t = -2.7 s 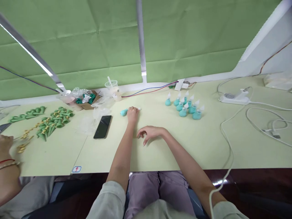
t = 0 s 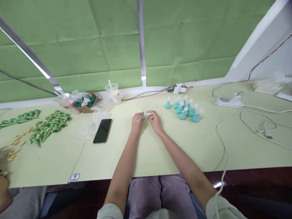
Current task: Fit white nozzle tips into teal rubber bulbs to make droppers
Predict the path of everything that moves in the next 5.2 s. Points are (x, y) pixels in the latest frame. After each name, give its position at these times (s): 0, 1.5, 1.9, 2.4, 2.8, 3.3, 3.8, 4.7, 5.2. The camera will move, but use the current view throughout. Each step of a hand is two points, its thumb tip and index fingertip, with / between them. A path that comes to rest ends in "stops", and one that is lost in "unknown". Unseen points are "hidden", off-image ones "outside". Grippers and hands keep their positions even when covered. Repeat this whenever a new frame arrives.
teal rubber bulb: (143, 117) (145, 120) (146, 119) (147, 119) (144, 118) (145, 119) (146, 118) (134, 114) (136, 114)
left hand: (144, 118)/(145, 113) (146, 120)/(147, 117) (146, 120)/(147, 117) (146, 120)/(147, 117) (145, 119)/(146, 116) (146, 119)/(147, 116) (146, 119)/(147, 116) (136, 114)/(135, 111) (138, 114)/(137, 111)
right hand: (147, 116)/(146, 112) (150, 116)/(149, 117) (150, 116)/(149, 118) (153, 114)/(151, 115) (150, 115)/(148, 116) (150, 115)/(149, 117) (150, 115)/(149, 117) (146, 111)/(146, 112) (147, 111)/(145, 111)

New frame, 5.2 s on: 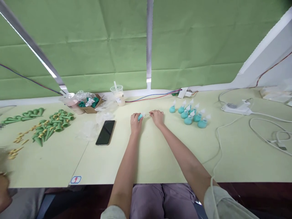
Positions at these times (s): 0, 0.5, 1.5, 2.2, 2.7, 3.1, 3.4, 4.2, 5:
teal rubber bulb: (140, 117) (146, 120) (147, 120) (135, 114) (137, 115) (138, 115) (138, 115) (139, 116) (136, 116)
left hand: (142, 117)/(141, 114) (148, 120)/(148, 117) (149, 119)/(147, 121) (137, 115)/(136, 112) stops
right hand: (151, 114)/(149, 114) (149, 119)/(150, 116) (153, 116)/(153, 114) (157, 114)/(153, 112) (154, 112)/(150, 112) (155, 115)/(153, 114) (153, 112)/(149, 112) (154, 115)/(148, 110) (159, 118)/(155, 117)

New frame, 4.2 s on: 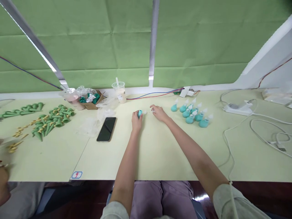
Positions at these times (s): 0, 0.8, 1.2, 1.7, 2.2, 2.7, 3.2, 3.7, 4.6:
teal rubber bulb: (174, 108) (174, 108) (174, 108) (174, 108) (174, 108) (147, 120) (133, 116) (135, 112) hidden
translucent white nozzle tip: (176, 102) (176, 102) (176, 102) (176, 102) (164, 111) (153, 119) (159, 115) (156, 115) (154, 116)
left hand: (141, 114)/(140, 111) (139, 113)/(138, 110) (141, 111)/(139, 108) (133, 116)/(134, 115) (139, 115)/(140, 114) (151, 121)/(151, 117) (137, 114)/(134, 112) (135, 108)/(132, 107) unknown
right hand: (155, 112)/(150, 108) (160, 116)/(157, 114) (159, 117)/(155, 116) (166, 114)/(163, 109) (177, 103)/(173, 103) (153, 118)/(151, 117) (158, 115)/(157, 114) (155, 117)/(153, 114) (154, 117)/(154, 117)

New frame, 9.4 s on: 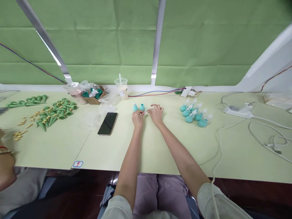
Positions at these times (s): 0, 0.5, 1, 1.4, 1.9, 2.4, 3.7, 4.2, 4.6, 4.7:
teal rubber bulb: (136, 108) (136, 108) (136, 108) (136, 108) (136, 108) (135, 108) (151, 115) stops
left hand: (144, 113)/(144, 113) (144, 113)/(145, 113) (144, 113)/(145, 111) (136, 111)/(135, 108) (135, 112)/(136, 110) (134, 113)/(134, 110) (153, 117)/(154, 114) stops
right hand: (149, 111)/(148, 111) (148, 111)/(146, 110) (146, 114)/(144, 109) (146, 110)/(146, 111) (147, 110)/(147, 111) (137, 105)/(135, 99) (157, 115)/(157, 115) stops

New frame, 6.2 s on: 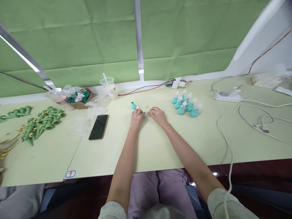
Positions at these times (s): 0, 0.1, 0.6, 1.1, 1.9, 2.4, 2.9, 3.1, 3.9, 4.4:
teal rubber bulb: (143, 114) (143, 114) (144, 114) (144, 114) (143, 114) (143, 114) (133, 109) (131, 109) (133, 110) (133, 110)
left hand: (143, 116)/(145, 114) (143, 116)/(145, 114) (144, 116)/(146, 114) (144, 116)/(145, 114) (144, 116)/(146, 114) (144, 116)/(145, 113) (135, 109)/(133, 107) (133, 109)/(131, 107) (135, 110)/(133, 108) (136, 110)/(134, 108)
right hand: (148, 114)/(147, 114) (148, 113)/(147, 115) (149, 113)/(148, 115) (149, 113)/(148, 114) (149, 113)/(148, 114) (154, 107)/(154, 108) (151, 109)/(152, 110) (149, 111)/(149, 111) (143, 107)/(141, 110) (142, 108)/(141, 109)

